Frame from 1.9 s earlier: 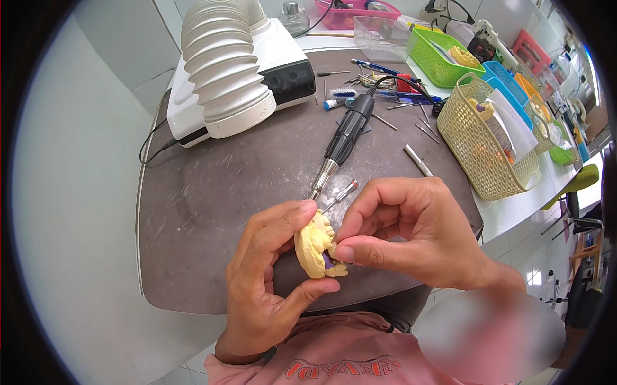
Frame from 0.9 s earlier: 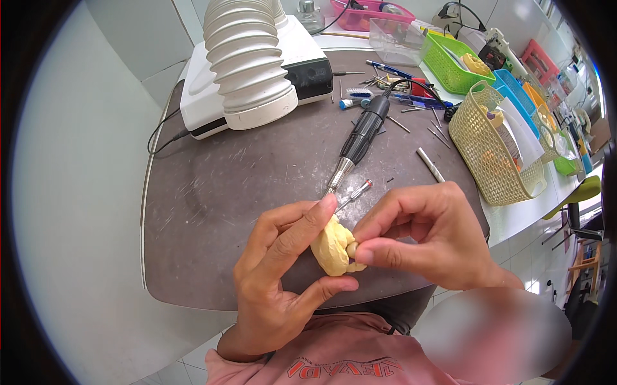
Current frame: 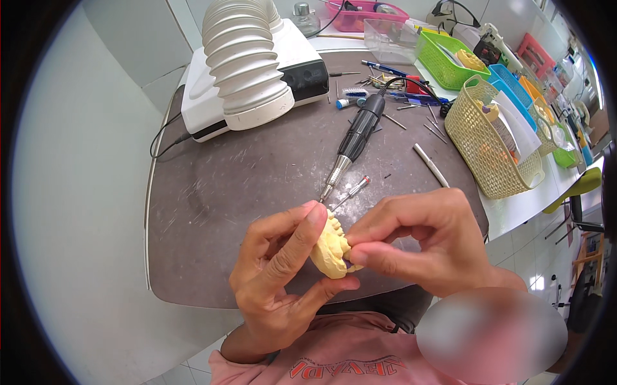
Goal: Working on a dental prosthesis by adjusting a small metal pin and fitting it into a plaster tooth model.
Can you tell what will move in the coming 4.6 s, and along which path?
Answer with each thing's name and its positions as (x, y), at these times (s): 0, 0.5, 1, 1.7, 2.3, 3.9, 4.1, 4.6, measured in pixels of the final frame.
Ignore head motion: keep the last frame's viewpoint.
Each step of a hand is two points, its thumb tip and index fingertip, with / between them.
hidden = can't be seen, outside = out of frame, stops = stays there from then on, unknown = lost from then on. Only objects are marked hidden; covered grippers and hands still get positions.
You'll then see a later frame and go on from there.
yellow plaster dental model: (331, 246) (328, 230) (325, 238) (330, 244) (332, 240) (329, 236) (325, 237) (320, 238)
small metal screwdriver: (352, 193) (352, 193) (352, 193) (352, 193) (408, 231) hidden (360, 284) (369, 285)
small beige dental crown: (348, 254) hidden hidden (377, 222) stops
beige dental crown with screw hole: hidden (334, 255) (330, 272) (327, 274) (328, 273) hidden (324, 271) (330, 275)
left hand: (357, 282)/(322, 211) (341, 254)/(325, 232) (325, 276)/(309, 261) (340, 287)/(311, 265) (330, 276)/(320, 264) (330, 278)/(322, 265) (333, 273)/(318, 256) (331, 273)/(314, 253)
right hand: (355, 253)/(348, 245) (342, 265)/(342, 246) (343, 279)/(332, 259) (395, 195)/(379, 178) (386, 232)/(389, 218) (349, 292)/(340, 274) (347, 291)/(340, 274) (347, 290)/(335, 270)

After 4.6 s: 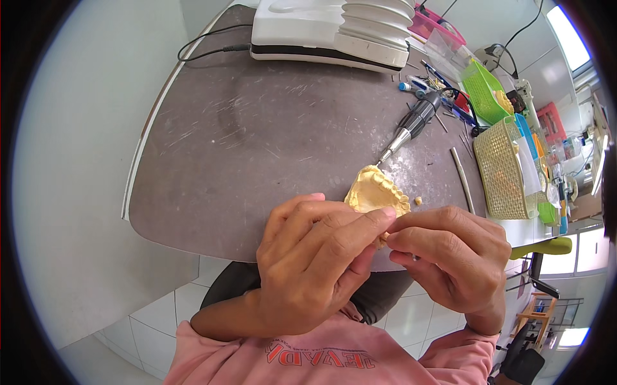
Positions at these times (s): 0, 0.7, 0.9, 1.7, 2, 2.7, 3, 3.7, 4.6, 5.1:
yellow plaster dental model: (376, 197) (380, 202) (381, 202) (379, 206) (378, 205) (378, 204) (382, 210) (378, 213) (384, 219) (380, 223)
small metal screwdriver: (414, 256) (402, 269) (405, 275) (438, 200) (446, 175) stops
small beige dental crown: (417, 200) (417, 200) (417, 200) (417, 200) (417, 200) (396, 215) hidden hidden hidden hidden
beige dental crown with screw hole: (384, 238) (372, 238) (375, 240) (446, 154) (446, 158) stops
left hand: (364, 240)/(383, 209) (360, 232)/(366, 169) (360, 231)/(364, 168) (353, 244)/(369, 187) (356, 244)/(360, 200) (388, 234)/(362, 174) (391, 245)/(363, 183) (390, 253)/(360, 198) (391, 261)/(378, 212) (386, 261)/(379, 226)
right hand: (389, 258)/(396, 232) (381, 261)/(385, 240) (383, 264)/(388, 243) (451, 164)/(457, 156) (456, 174)/(455, 164) (389, 230)/(405, 212) (390, 232)/(405, 209) (389, 238)/(397, 215) (401, 237)/(408, 229) (395, 247)/(405, 239)

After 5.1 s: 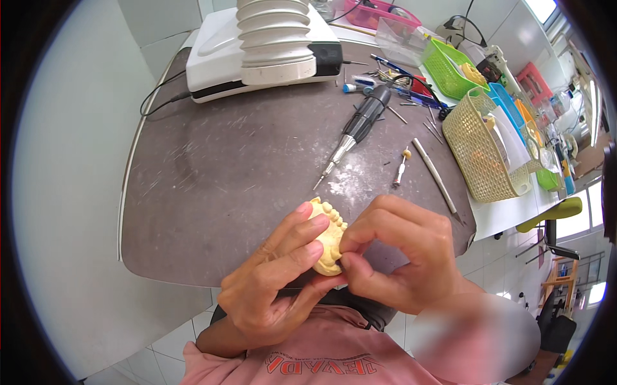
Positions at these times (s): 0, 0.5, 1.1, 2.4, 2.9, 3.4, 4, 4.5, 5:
small metal screwdriver: (400, 171) (400, 171) (400, 171) (400, 171) (400, 171) (400, 171) (400, 171) (400, 171) (419, 142)
tiny dark metal screw pin: (387, 163) (387, 163) (387, 163) (387, 163) (382, 165) (336, 236) hidden hidden hidden
left hand: (346, 273)/(317, 243) (343, 276)/(315, 243) (341, 275)/(316, 243) (341, 280)/(309, 246) (350, 278)/(320, 254) (349, 271)/(313, 229) (352, 273)/(314, 229) (354, 270)/(324, 241) (353, 270)/(321, 240)
right hand: (351, 258)/(357, 250) (348, 258)/(351, 251) (344, 257)/(353, 253) (392, 174)/(399, 168) (390, 160)/(400, 158) (351, 232)/(353, 224) (353, 241)/(349, 229) (426, 182)/(409, 167) (415, 147)/(419, 137)

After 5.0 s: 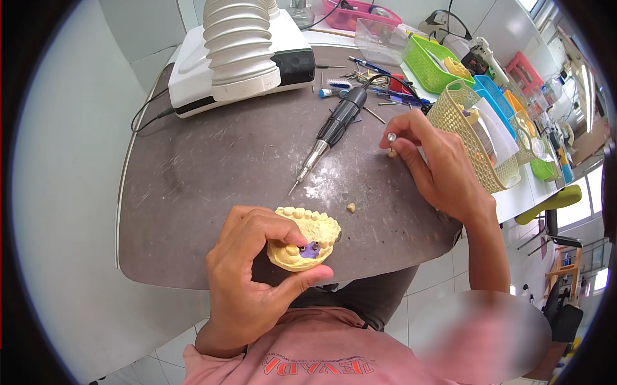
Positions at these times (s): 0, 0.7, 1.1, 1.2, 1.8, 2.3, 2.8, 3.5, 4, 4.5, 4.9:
yellow plaster dental model: (305, 239) (306, 238) (304, 239) (305, 239) (303, 240) (308, 241) (302, 240) (299, 243) (286, 245) (303, 243) (302, 237)
small metal screwdriver: (391, 141) (323, 212) (311, 220) (312, 220) (305, 231) (312, 232) (332, 228) (324, 241) (320, 250) (410, 175) (374, 151)
left hand: (332, 271)/(297, 243) (331, 272)/(299, 243) (329, 272)/(299, 244) (330, 272)/(299, 244) (329, 272)/(301, 245) (332, 276)/(306, 244) (330, 276)/(307, 245) (330, 278)/(304, 249) (326, 279)/(294, 251) (322, 275)/(297, 250) (322, 264)/(294, 244)
right hand: (392, 146)/(396, 136) (347, 203)/(347, 171) (338, 215)/(332, 184) (337, 215)/(330, 185) (329, 227)/(328, 211) (307, 261)/(357, 210) (329, 263)/(346, 217) (328, 263)/(342, 236) (310, 270)/(320, 244) (358, 184)/(367, 170) (381, 154)/(385, 145)

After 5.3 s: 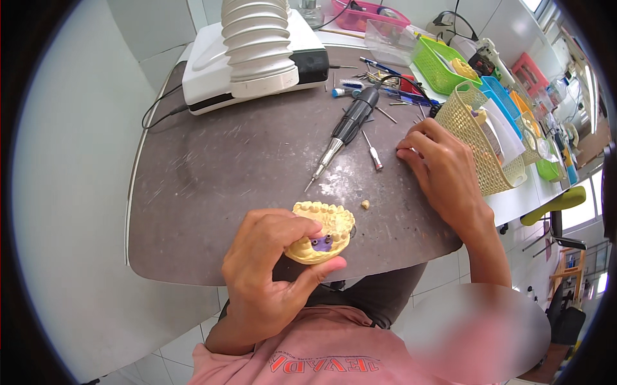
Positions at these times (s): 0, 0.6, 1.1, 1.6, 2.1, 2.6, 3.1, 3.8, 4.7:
yellow plaster dental model: (320, 232) (315, 225) (314, 230) (325, 224) (333, 220) (331, 222) (330, 224) (333, 231) (333, 234)
small beige dental crown: (364, 204) (364, 204) (361, 204) (359, 205) (356, 205) (352, 219) (352, 221) (346, 221) (347, 223)
left hand: (347, 262)/(313, 230) (341, 255)/(305, 222) (335, 255)/(304, 223) (349, 257)/(322, 222) (351, 247)/(331, 190) (351, 247)/(326, 200) (350, 248)/(327, 203) (350, 261)/(317, 213) (350, 261)/(318, 214)
right hand: (404, 153)/(407, 146) (393, 185)/(396, 174) (454, 142)/(457, 138) (496, 120)/(498, 121) (364, 206)/(358, 197) (361, 213)/(351, 208) (358, 220)/(353, 213) (354, 246)/(349, 207) (354, 249)/(351, 217)

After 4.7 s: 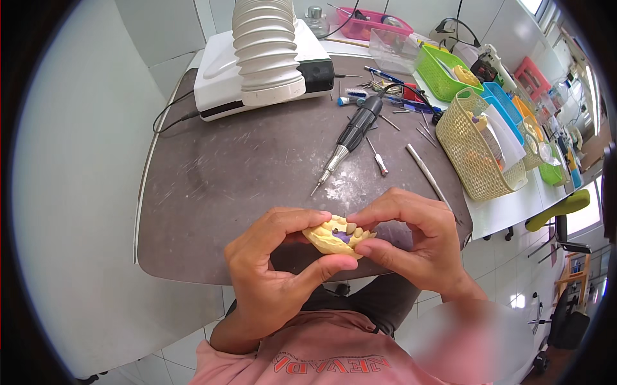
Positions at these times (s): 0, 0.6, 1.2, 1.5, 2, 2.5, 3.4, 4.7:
yellow plaster dental model: (337, 237) (339, 237) (335, 235) (339, 236) (335, 232) (454, 135) (483, 148) (492, 148)
left hand: (353, 263)/(323, 217) (357, 265)/(324, 219) (356, 264)/(335, 226) (360, 271)/(338, 235) (356, 268)/(331, 235) (329, 256)/(277, 196) (335, 237)/(320, 218) (304, 206)/(295, 187)
right hand: (357, 251)/(355, 220) (358, 251)/(356, 221) (360, 235)/(355, 225) (365, 230)/(363, 220) (373, 247)/(367, 228) (488, 164)/(492, 143) (502, 153)/(500, 150) (554, 251)/(552, 250)

